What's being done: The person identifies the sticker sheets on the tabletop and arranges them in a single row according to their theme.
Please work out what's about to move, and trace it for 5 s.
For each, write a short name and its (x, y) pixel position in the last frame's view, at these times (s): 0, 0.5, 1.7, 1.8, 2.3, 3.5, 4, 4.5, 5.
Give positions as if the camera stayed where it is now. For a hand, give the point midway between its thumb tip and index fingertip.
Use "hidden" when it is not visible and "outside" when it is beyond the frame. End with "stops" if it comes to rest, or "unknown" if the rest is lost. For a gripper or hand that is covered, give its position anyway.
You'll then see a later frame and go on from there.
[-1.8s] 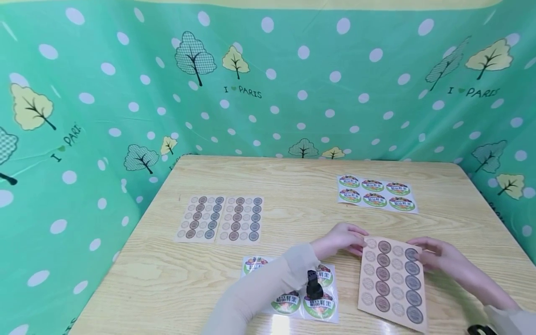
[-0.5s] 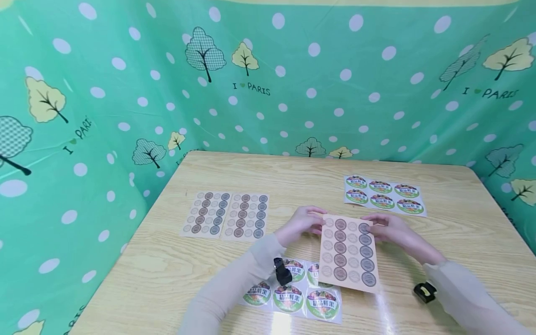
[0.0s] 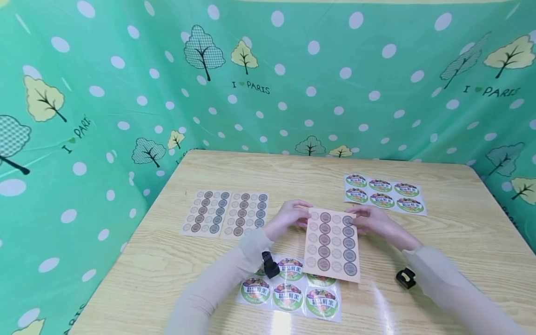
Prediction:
brown sheet of round stickers: (332, 243) (317, 235) (295, 221) (294, 221) (291, 218) stops
left hand: (309, 213) (295, 208) (275, 195) (275, 195) (273, 192) (270, 194) (270, 194) (269, 193) (271, 199)
right hand: (347, 217) (332, 211) (310, 198) (310, 198) (307, 196) (303, 197) (302, 197) (303, 197) (307, 205)

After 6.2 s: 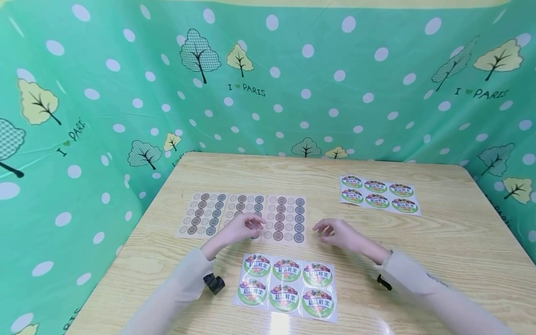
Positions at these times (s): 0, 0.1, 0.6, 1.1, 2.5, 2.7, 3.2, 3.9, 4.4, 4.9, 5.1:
white sheet of green fruit stickers: (285, 284) (285, 284) (285, 284) (285, 284) (286, 284) (286, 285) (286, 286) (289, 283) (292, 281) (296, 277) (298, 274)
left hand: (260, 230) (258, 234) (255, 248) (253, 254) (251, 266) (251, 265) (251, 265) (253, 262) (255, 260) (258, 256) (260, 253)
right hand: (315, 238) (317, 240) (321, 254) (322, 265) (323, 276) (324, 277) (325, 275) (329, 267) (331, 263) (335, 258) (338, 255)

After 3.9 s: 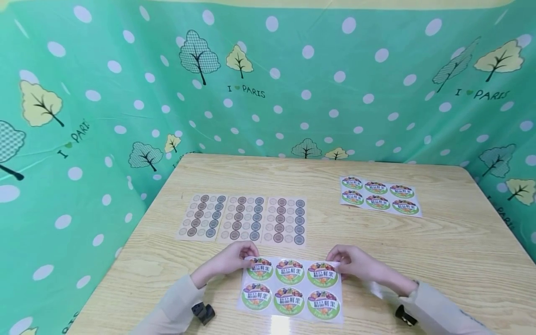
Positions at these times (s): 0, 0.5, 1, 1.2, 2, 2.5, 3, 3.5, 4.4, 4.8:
white sheet of green fruit stickers: (289, 286) (292, 284) (296, 280) (298, 277) (313, 264) (326, 254) (337, 245) (347, 238) (353, 230) (350, 231)
left hand: (253, 265) (255, 263) (258, 258) (260, 255) (273, 242) (286, 232) (296, 224) (307, 217) (315, 210) (315, 210)
right hand: (329, 269) (332, 266) (336, 260) (339, 257) (354, 244) (367, 233) (377, 225) (387, 219) (394, 211) (391, 212)

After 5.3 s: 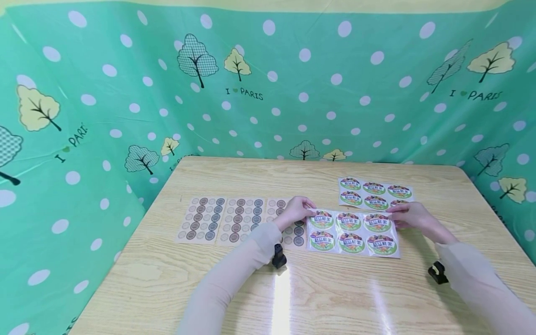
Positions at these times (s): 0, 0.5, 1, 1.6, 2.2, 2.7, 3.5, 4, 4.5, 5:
left hand: (314, 213) (313, 214) (312, 214) (314, 207) (328, 204) (337, 200) (341, 198) stops
right hand: (388, 216) (386, 217) (385, 218) (393, 212) (407, 205) (412, 200) (413, 193) stops

